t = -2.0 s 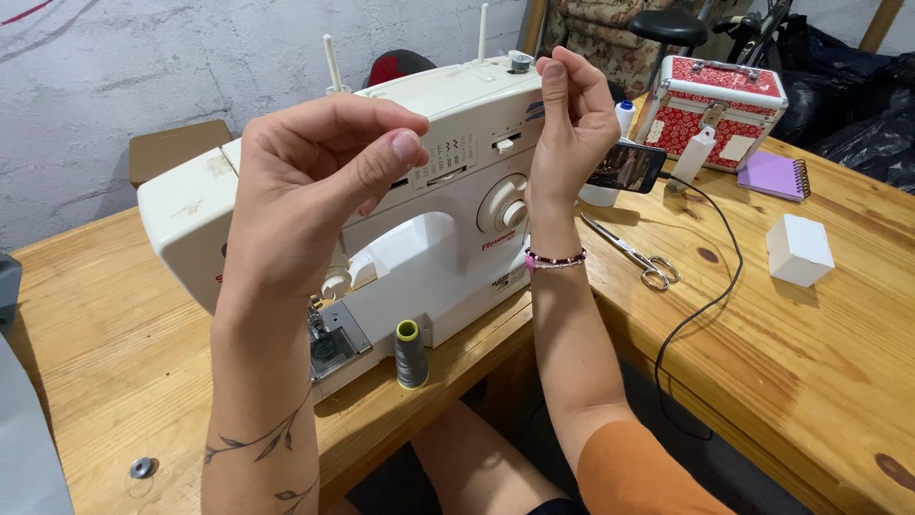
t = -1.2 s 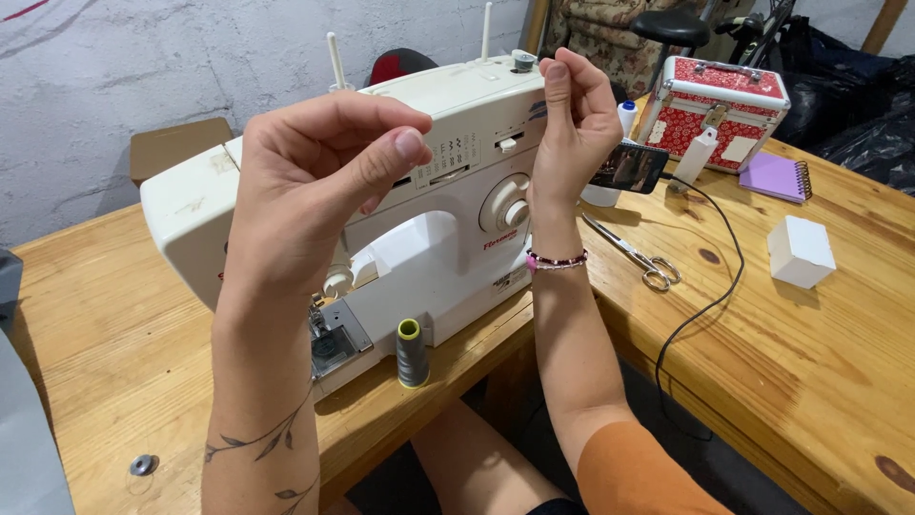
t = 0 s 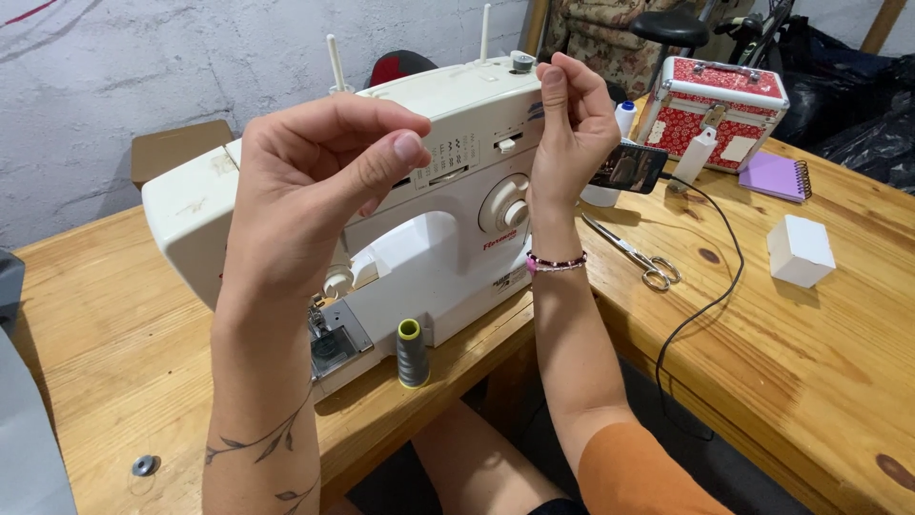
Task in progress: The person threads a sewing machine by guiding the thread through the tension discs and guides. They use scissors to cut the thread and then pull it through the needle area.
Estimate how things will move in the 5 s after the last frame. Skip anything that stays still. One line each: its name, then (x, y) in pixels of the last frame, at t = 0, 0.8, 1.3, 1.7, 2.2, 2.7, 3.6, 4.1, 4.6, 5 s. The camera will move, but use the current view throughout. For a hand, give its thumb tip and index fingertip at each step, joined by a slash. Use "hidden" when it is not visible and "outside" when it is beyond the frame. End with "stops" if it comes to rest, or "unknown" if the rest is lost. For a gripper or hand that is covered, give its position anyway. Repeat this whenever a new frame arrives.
metal scissors: (636, 256) (636, 256) (636, 256) (636, 256) (636, 256) (636, 256) (640, 269) (572, 269) (543, 224) (620, 235)
gray thread strand: (423, 139) (420, 138) (420, 138) (421, 140) (424, 142) (465, 180) (440, 309) (469, 295) (450, 320) hidden
left hand: (417, 140)/(426, 131) (417, 140)/(426, 131) (415, 139)/(424, 130) (415, 141)/(422, 132) (423, 145)/(429, 134) (464, 189)/(467, 179) (428, 312)/(426, 310) (449, 301)/(455, 307) (435, 325)/(438, 331) (421, 397)/(425, 390)
right hand: (554, 73)/(558, 60) (554, 72)/(557, 60) (552, 72)/(556, 61) (553, 72)/(556, 61) (554, 71)/(558, 60) (561, 157)/(587, 122) (650, 289)/(656, 290) (636, 334)/(585, 334) (571, 288)/(559, 296) (606, 272)/(636, 284)

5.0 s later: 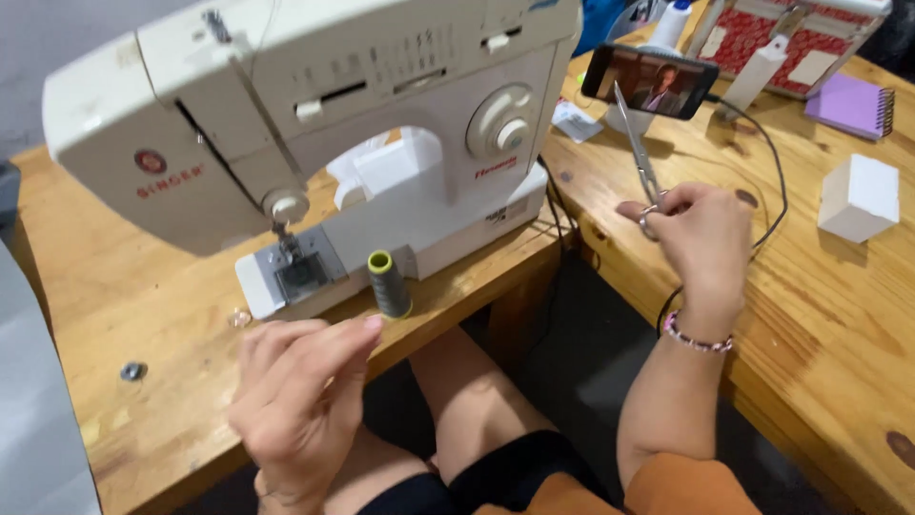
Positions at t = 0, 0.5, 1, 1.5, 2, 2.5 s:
metal scissors: (642, 164) (661, 188) (623, 190) stops
bobbin wound with gray thread: hidden hidden hidden outside (317, 172) (140, 372)
clear plastic bobbin: (239, 318) (239, 318) (239, 318) (192, 360) (130, 418) (42, 500)
left hand: (368, 333)/(371, 325) (378, 400)/(368, 384) (228, 337)/(220, 330) (254, 317)/(252, 308) (241, 325)/(229, 310) (57, 499)/(29, 494)
right hand: (616, 207)/(649, 223) (671, 217)/(686, 198) (619, 175)/(618, 167) outside outside (150, 377)/(140, 369)

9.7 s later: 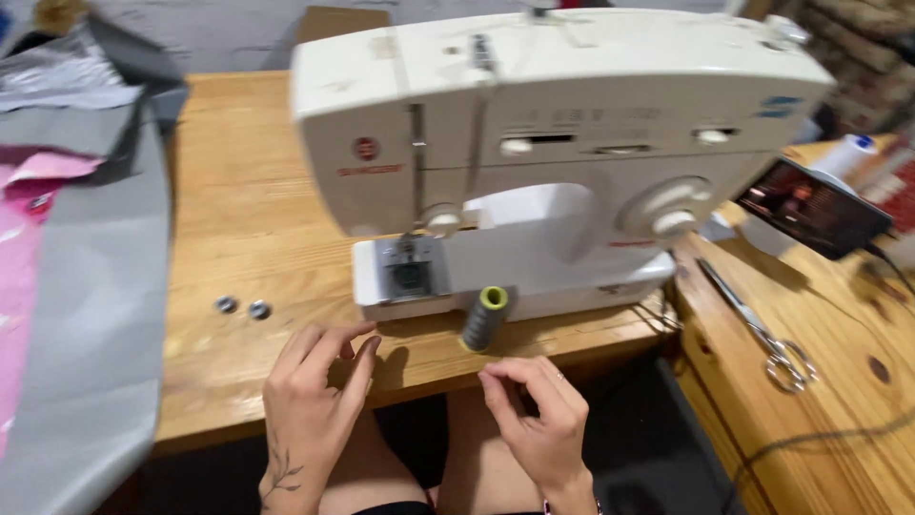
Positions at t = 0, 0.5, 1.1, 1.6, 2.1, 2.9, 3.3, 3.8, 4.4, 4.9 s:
gray thread strand: hidden hidden hidden (610, 208) (676, 242) (655, 214) (641, 212) (618, 223) (751, 189) (679, 160)
left hand: (373, 343)/(372, 329) (366, 336)/(357, 324) (525, 346)/(536, 328) (612, 216)/(614, 211) (677, 230)/(674, 129) (707, 100)/(753, 136) (639, 40)/(760, 105) (643, 87)/(721, 103) (724, 190)/(730, 151) (679, 161)/(666, 186)
right hand: (485, 374)/(489, 372) (393, 403)/(393, 400) (477, 395)/(527, 328) (657, 297)/(758, 219) (669, 249)/(699, 226) (668, 269)/(682, 235) (555, 278)/(593, 226) (600, 240)/(611, 228) (814, 188)/(788, 200) (846, 90)/(835, 100)

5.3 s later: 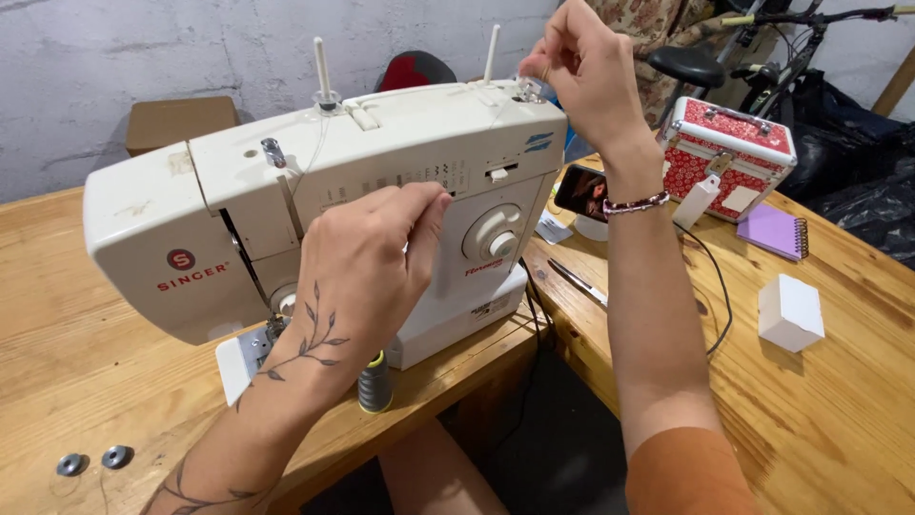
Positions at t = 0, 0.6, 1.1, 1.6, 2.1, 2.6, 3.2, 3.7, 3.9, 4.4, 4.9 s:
gray thread strand: (457, 186) (465, 182) (458, 178) (456, 173) (455, 184) (451, 183) (446, 183) (465, 206) (455, 198) (429, 185) (408, 169)
left hand: (439, 202)/(438, 205) (443, 205)/(441, 208) (433, 204)/(431, 216) (431, 201)/(429, 211) (432, 200)/(431, 208) (433, 193)/(439, 205) (428, 188)/(451, 206) (457, 212)/(475, 231) (443, 204)/(465, 226) (416, 191)/(442, 222) (391, 177)/(421, 209)
right hand: (536, 49)/(556, 56) (523, 60)/(533, 83) (496, 69)/(517, 72) (497, 75)/(525, 81) (527, 69)/(569, 68) (530, 78)/(574, 102) (526, 121)/(547, 117) (549, 101)/(555, 87) (571, 100)/(574, 86) (579, 99)/(567, 84) (577, 102)/(562, 89)

